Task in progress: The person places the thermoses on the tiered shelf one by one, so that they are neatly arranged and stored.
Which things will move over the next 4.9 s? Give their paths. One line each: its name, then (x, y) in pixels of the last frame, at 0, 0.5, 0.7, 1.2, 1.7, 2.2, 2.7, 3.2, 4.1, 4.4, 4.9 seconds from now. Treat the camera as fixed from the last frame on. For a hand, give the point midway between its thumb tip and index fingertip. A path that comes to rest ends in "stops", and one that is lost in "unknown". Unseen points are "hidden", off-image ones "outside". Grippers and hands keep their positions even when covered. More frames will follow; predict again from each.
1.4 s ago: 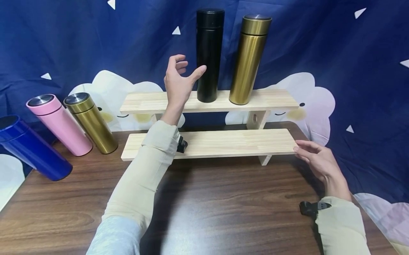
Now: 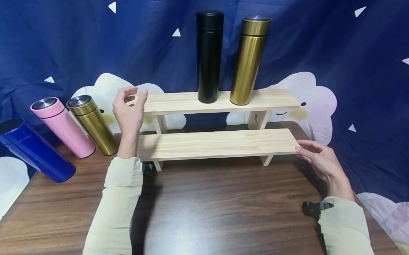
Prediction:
gold thermos: (95, 125) (95, 125) (95, 125) (95, 125) (93, 126) (93, 126) (92, 125) (92, 127) (98, 121) (101, 117) (111, 110)
left hand: (147, 90) (125, 102) (113, 105) (87, 112) (90, 109) (91, 108) (91, 110) (91, 110) (106, 101) (110, 98) (121, 94)

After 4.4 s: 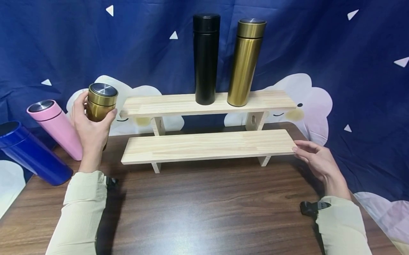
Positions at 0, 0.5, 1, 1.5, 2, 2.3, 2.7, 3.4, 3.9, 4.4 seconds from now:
gold thermos: (98, 118) (106, 111) (112, 107) (116, 104) (124, 97) (127, 95) (132, 90) (141, 82) (151, 75) (162, 67)
left hand: (108, 100) (119, 96) (131, 93) (138, 89) (146, 84) (151, 82) (155, 76) (165, 69) (173, 61) (177, 51)

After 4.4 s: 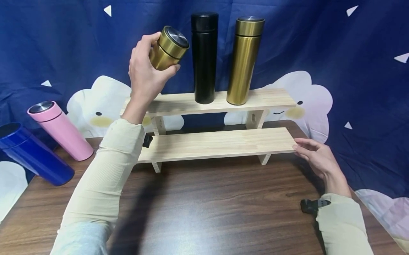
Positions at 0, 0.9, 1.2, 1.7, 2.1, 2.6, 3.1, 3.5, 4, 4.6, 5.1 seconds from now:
left hand: (175, 50) (160, 38) (160, 38) (163, 40) (163, 41) (163, 41) (163, 42) (162, 49) (150, 61) (132, 76) (102, 91)

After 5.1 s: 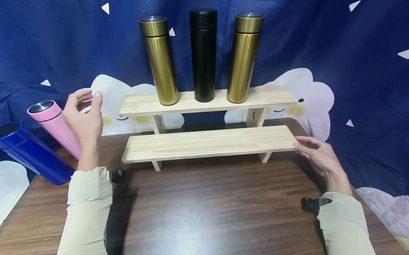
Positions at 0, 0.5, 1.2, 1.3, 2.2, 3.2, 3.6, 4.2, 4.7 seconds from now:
left hand: (100, 91) (70, 107) (42, 127) (37, 129) (22, 144) (22, 143) (24, 142) (36, 137) (34, 136)

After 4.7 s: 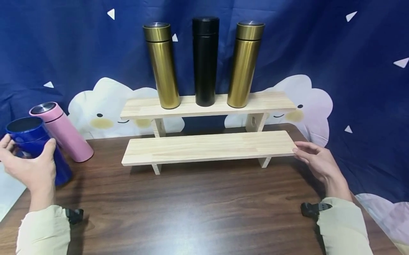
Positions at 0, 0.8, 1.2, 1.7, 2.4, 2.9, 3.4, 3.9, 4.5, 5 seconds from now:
blue thermos: (42, 152) (51, 145) (57, 142) (64, 139) (76, 138) (90, 135) (98, 135) (108, 134) (118, 134) (126, 134)
left hand: (36, 137) (46, 131) (54, 129) (68, 125) (82, 124) (94, 123) (104, 124) (121, 125) (132, 124) (141, 125)

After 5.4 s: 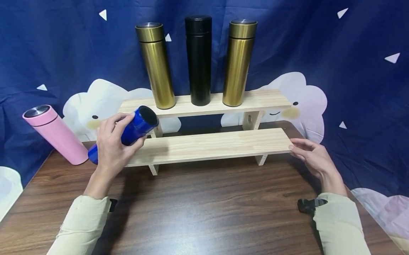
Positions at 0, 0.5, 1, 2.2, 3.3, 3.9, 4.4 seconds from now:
blue thermos: (123, 135) (133, 133) (142, 131) (168, 120) (190, 113) (205, 111) (211, 111)
left hand: (144, 126) (154, 125) (164, 124) (185, 109) (195, 97) (208, 96) (216, 95)

